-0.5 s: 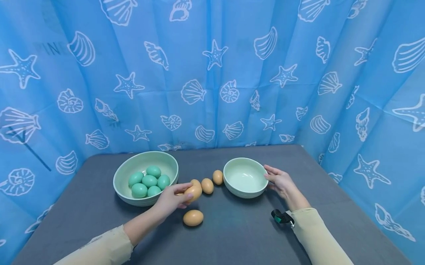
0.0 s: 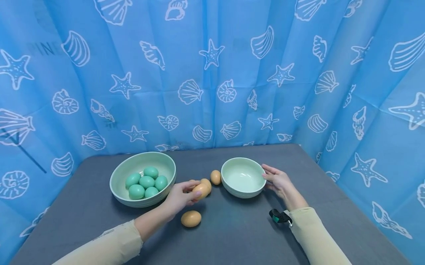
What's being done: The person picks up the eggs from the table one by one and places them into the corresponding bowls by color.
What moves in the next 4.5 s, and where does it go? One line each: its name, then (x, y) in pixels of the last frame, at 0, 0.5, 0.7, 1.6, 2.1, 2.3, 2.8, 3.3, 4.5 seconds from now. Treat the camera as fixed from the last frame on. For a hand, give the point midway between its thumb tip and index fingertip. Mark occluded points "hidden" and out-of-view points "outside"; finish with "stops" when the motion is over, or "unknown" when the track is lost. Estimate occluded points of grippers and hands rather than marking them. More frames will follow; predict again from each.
brown egg: (201, 191) (210, 186) (214, 184) (229, 173) (237, 171) (238, 170) (244, 172) (249, 175) (247, 180)
left hand: (205, 187) (215, 183) (217, 181) (234, 171) (241, 168) (242, 168) (249, 170) (255, 173) (252, 176)

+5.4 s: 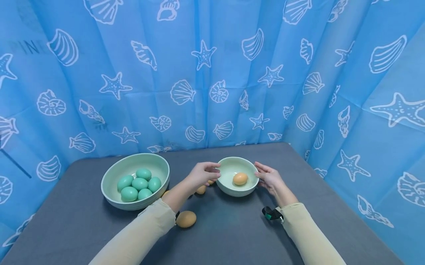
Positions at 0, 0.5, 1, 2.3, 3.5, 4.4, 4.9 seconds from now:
brown egg: (187, 219) (187, 219) (187, 219) (186, 219) (191, 205) (200, 192) (208, 185)
left hand: (225, 170) (214, 181) (204, 194) (195, 217) (199, 204) (207, 191) (215, 185)

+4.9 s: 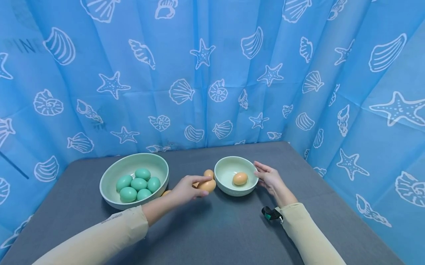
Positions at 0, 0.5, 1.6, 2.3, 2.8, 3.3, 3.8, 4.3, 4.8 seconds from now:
brown egg: (207, 185) (218, 180) (229, 170) (233, 166) (235, 168) (235, 171) (235, 173) stops
left hand: (214, 185) (225, 179) (236, 168) (240, 165) (242, 167) (243, 169) (243, 171) (242, 171) (238, 167)

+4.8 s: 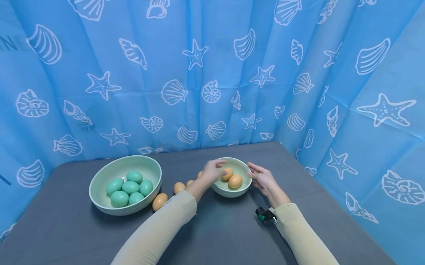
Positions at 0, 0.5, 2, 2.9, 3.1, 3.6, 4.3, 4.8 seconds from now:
brown egg: (179, 188) (179, 188) (179, 188) (179, 188) (181, 190) (181, 188) (184, 183) (190, 181)
left hand: (232, 168) (220, 167) (189, 183) (188, 187) (188, 187) (189, 184) (193, 180) (200, 177)

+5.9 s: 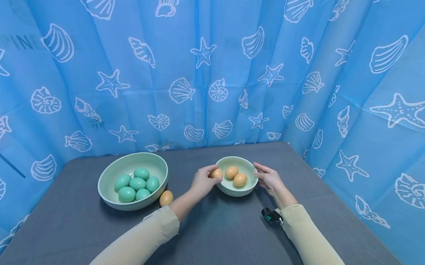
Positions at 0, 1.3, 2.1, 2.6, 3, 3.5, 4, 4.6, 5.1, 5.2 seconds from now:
brown egg: (216, 174) (240, 179) (244, 184) stops
left hand: (224, 172) (248, 178) (252, 184) (250, 187) (252, 186) (250, 183) (245, 183) (231, 179) (215, 182) (212, 183)

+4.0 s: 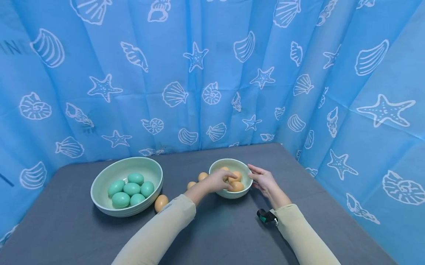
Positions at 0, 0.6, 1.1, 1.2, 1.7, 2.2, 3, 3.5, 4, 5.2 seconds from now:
brown egg: (192, 185) (192, 185) (192, 185) (192, 185) (192, 185) (193, 188) (193, 186) (194, 184) (200, 179) (217, 172)
left hand: (239, 184) (226, 181) (210, 184) (207, 185) (201, 184) (200, 184) (201, 184) (202, 182) (207, 179) (224, 171)

